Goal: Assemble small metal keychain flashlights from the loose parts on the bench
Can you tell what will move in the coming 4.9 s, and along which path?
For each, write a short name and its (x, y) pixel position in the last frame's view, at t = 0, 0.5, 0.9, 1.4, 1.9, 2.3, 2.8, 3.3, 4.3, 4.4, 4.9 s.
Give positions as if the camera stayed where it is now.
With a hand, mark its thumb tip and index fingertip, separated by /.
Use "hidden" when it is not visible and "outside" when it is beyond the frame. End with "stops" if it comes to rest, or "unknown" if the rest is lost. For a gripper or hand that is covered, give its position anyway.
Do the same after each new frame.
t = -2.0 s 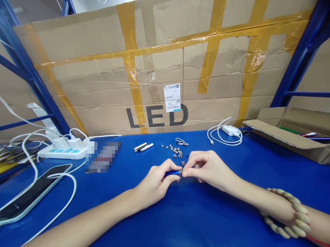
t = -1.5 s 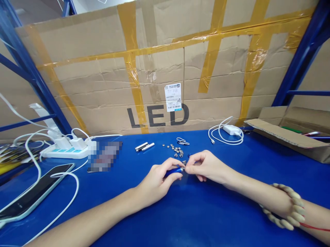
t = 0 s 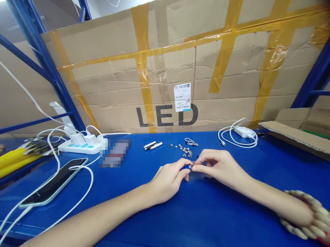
blue flashlight body: (186, 167) (188, 170) (188, 173) (187, 172) (187, 174) (186, 170) (191, 178) (187, 171) (187, 176) (187, 175) (187, 178)
small silver end cap: (191, 166) (192, 169) (193, 174) (192, 172) (193, 174) (193, 170) (198, 179) (193, 171) (193, 176) (193, 175) (194, 179)
left hand: (188, 169)/(195, 169) (188, 169)/(193, 176) (188, 173)/(185, 184) (188, 173)/(189, 176) (191, 177)/(193, 174) (191, 173)/(197, 170) (194, 182)/(202, 177) (189, 173)/(194, 174) (191, 177)/(195, 178) (191, 178)/(195, 177) (191, 180)/(194, 180)
right hand: (190, 167)/(195, 169) (203, 166)/(194, 168) (197, 171)/(196, 174) (194, 172)/(198, 177) (190, 176)/(198, 181) (191, 171)/(203, 179) (195, 183)/(203, 182) (191, 173)/(194, 167) (196, 175)/(198, 181) (195, 176)/(199, 181) (191, 181)/(202, 183)

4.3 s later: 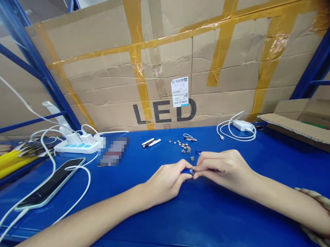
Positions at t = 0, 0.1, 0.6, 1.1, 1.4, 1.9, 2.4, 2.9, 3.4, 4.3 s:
blue flashlight body: (186, 172) (186, 171) (186, 174) (186, 173) (186, 170) (186, 165) (187, 167) (189, 171) (190, 173) (189, 175)
small silver end cap: (192, 172) (192, 171) (193, 174) (193, 173) (193, 170) (192, 164) (192, 166) (193, 171) (194, 172) (193, 174)
left hand: (190, 173)/(194, 174) (190, 173)/(194, 173) (190, 175)/(193, 175) (193, 176)/(196, 173) (192, 172)/(196, 171) (191, 168)/(196, 166) (192, 170)/(198, 170) (193, 175)/(199, 177) (193, 176)/(196, 177) (192, 179)/(196, 179)
right hand: (195, 171)/(197, 177) (194, 171)/(198, 177) (190, 177)/(201, 178) (190, 176)/(202, 179) (191, 174)/(202, 178) (190, 166)/(201, 172) (190, 169)/(200, 174) (192, 175)/(203, 178) (193, 175)/(204, 179) (192, 176)/(203, 181)

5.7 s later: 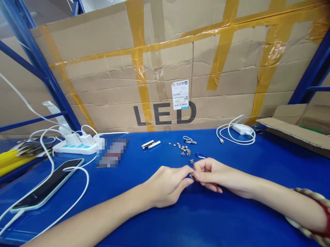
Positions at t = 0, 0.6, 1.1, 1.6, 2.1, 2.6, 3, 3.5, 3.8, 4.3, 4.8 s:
left hand: (190, 178)/(192, 182) (191, 175)/(192, 178) (192, 179)/(191, 179) (193, 180)/(191, 180) (193, 180)/(192, 180) (193, 180)/(192, 180) (194, 181)/(192, 181) (194, 181)/(192, 181) (194, 182)/(192, 182) (192, 177)/(191, 179) (190, 173)/(190, 175)
right hand: (190, 177)/(203, 180) (190, 171)/(202, 179) (189, 169)/(202, 179) (189, 170)/(202, 180) (189, 172)/(202, 180) (190, 173)/(202, 181) (189, 171)/(202, 181) (189, 171)/(202, 181) (189, 172)/(202, 181) (189, 172)/(198, 177) (188, 169)/(191, 170)

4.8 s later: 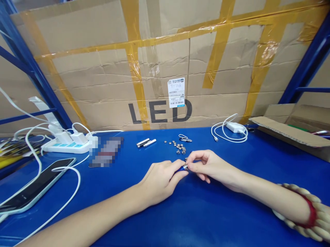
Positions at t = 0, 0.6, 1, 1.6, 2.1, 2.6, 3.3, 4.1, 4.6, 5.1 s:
left hand: (185, 171)/(184, 173) (186, 173)/(184, 175) (186, 174)/(184, 177) (187, 176)/(185, 177) stops

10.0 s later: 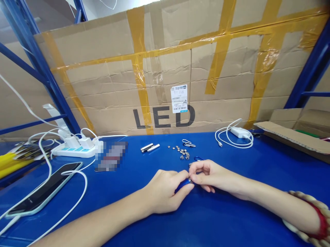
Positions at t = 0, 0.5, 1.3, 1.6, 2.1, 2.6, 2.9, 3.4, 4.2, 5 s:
blue flashlight body: (185, 183) (184, 184) (185, 184) (185, 184) (186, 185) (185, 184) (185, 184) (185, 184) (186, 178) (184, 175)
left hand: (191, 185)/(190, 186) (191, 186)/(190, 188) (191, 187)/(190, 188) (191, 187)/(189, 189) (191, 188)/(190, 188) (191, 189)/(189, 190) (191, 188)/(190, 189) (191, 187)/(190, 188) (190, 180)/(189, 183) (186, 175)/(189, 178)

